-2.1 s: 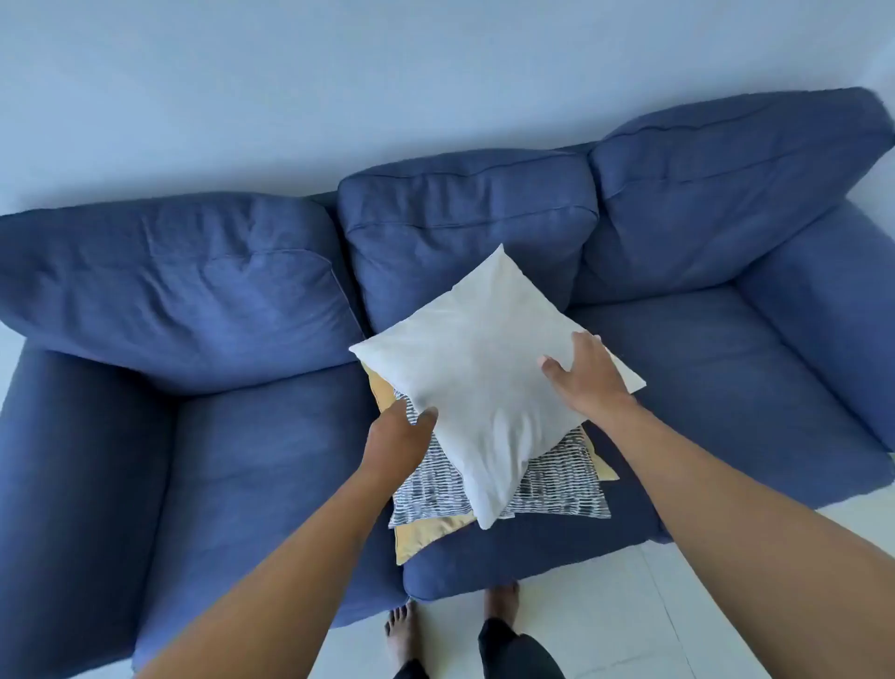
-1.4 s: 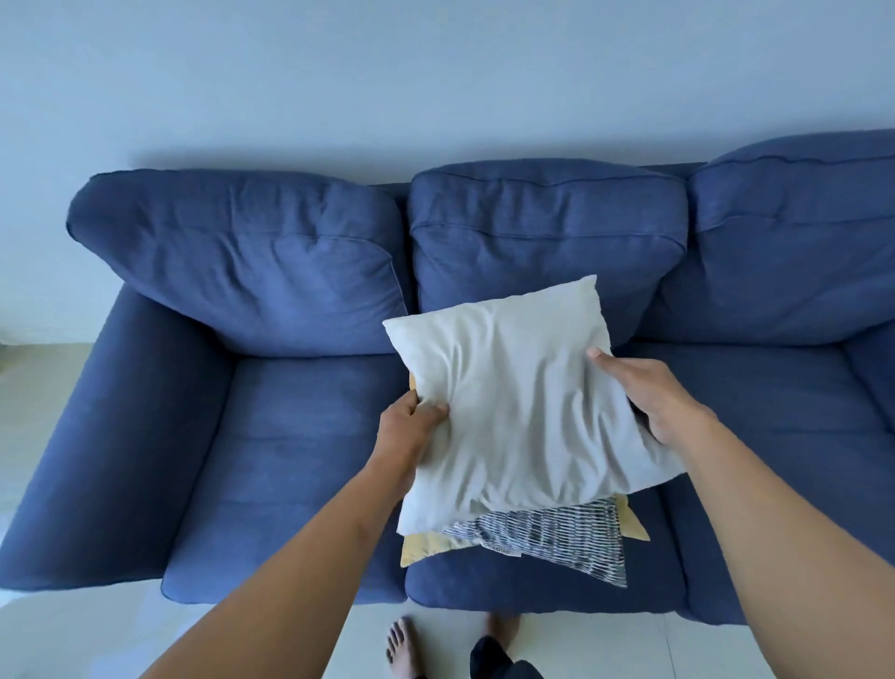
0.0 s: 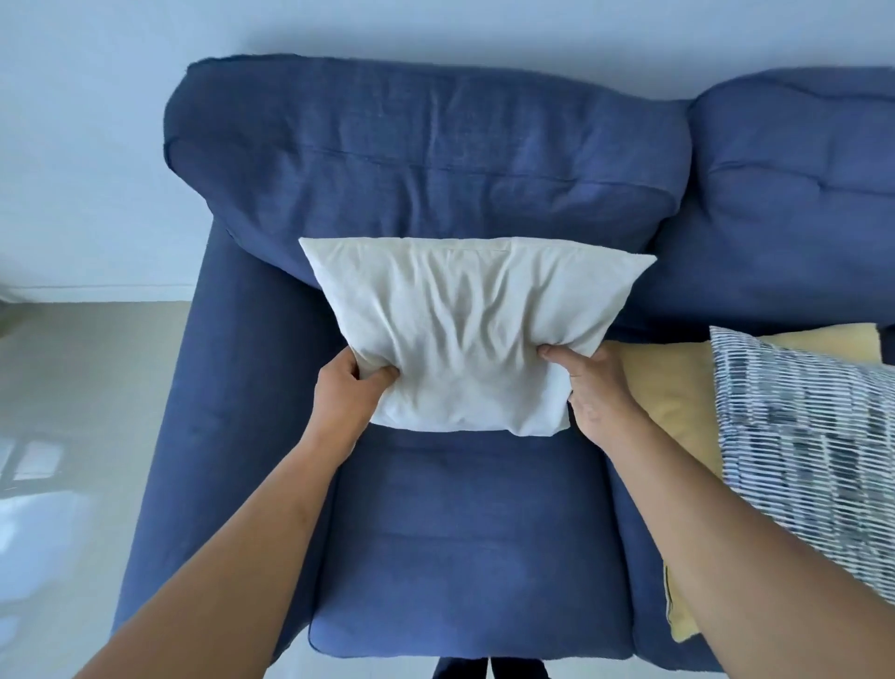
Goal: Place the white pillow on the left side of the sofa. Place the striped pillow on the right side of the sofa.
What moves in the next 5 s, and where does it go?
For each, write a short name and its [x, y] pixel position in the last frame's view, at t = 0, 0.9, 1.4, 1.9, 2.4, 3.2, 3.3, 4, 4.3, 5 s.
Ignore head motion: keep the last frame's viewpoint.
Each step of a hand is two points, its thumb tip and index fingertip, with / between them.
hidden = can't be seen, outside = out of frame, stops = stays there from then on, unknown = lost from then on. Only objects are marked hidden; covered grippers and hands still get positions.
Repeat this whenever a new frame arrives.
white pillow: [473, 333] [447, 327] stops
black and white striped pillow: [818, 455] [818, 455] [818, 455] [818, 455] [815, 472] outside outside outside outside outside
left hand: [396, 371]/[392, 358] [460, 394]/[434, 356] [693, 540]/[666, 451] outside [880, 530]/[818, 483] outside outside outside outside outside
right hand: [537, 355]/[546, 337] [578, 380]/[600, 357] [839, 559]/[887, 506] outside outside outside outside outside outside outside

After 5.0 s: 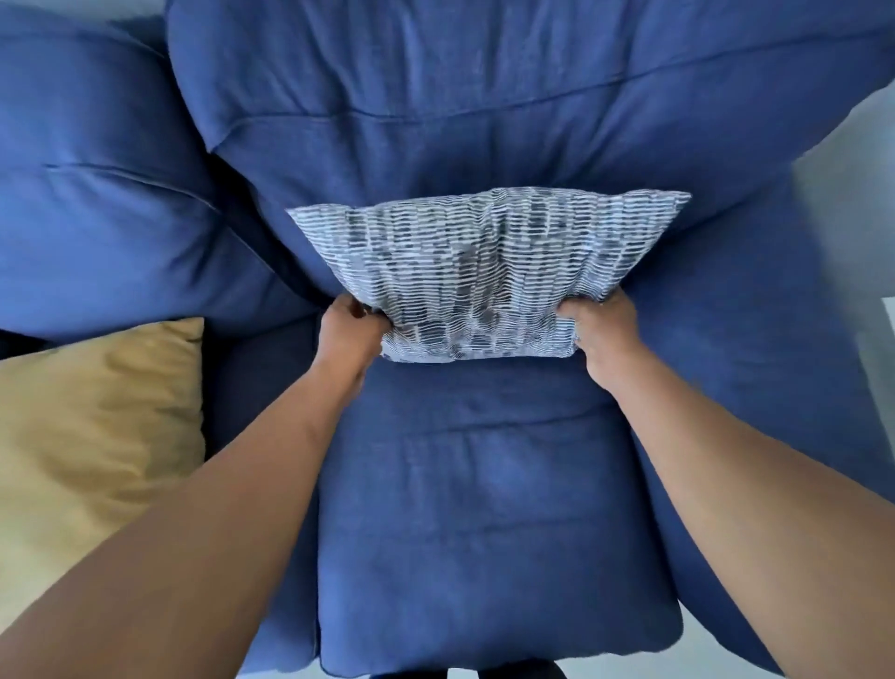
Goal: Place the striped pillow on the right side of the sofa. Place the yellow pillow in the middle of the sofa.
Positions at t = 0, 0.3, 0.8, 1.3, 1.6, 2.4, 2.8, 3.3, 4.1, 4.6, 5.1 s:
yellow pillow: [77, 441] [77, 441] [77, 441] [77, 441] [77, 441] [77, 441] [137, 454] [35, 527] [105, 368] [136, 331] [112, 346]
left hand: [397, 326]/[389, 310] [399, 309]/[392, 307] [305, 450]/[294, 419] outside outside outside outside outside outside outside outside
right hand: [552, 314]/[562, 288] [553, 294]/[568, 277] [460, 374]/[478, 330] outside/[78, 585] outside outside/[23, 553] [35, 560]/[163, 516] outside [35, 404]/[28, 401] [117, 343]/[91, 340] [70, 353]/[61, 372]

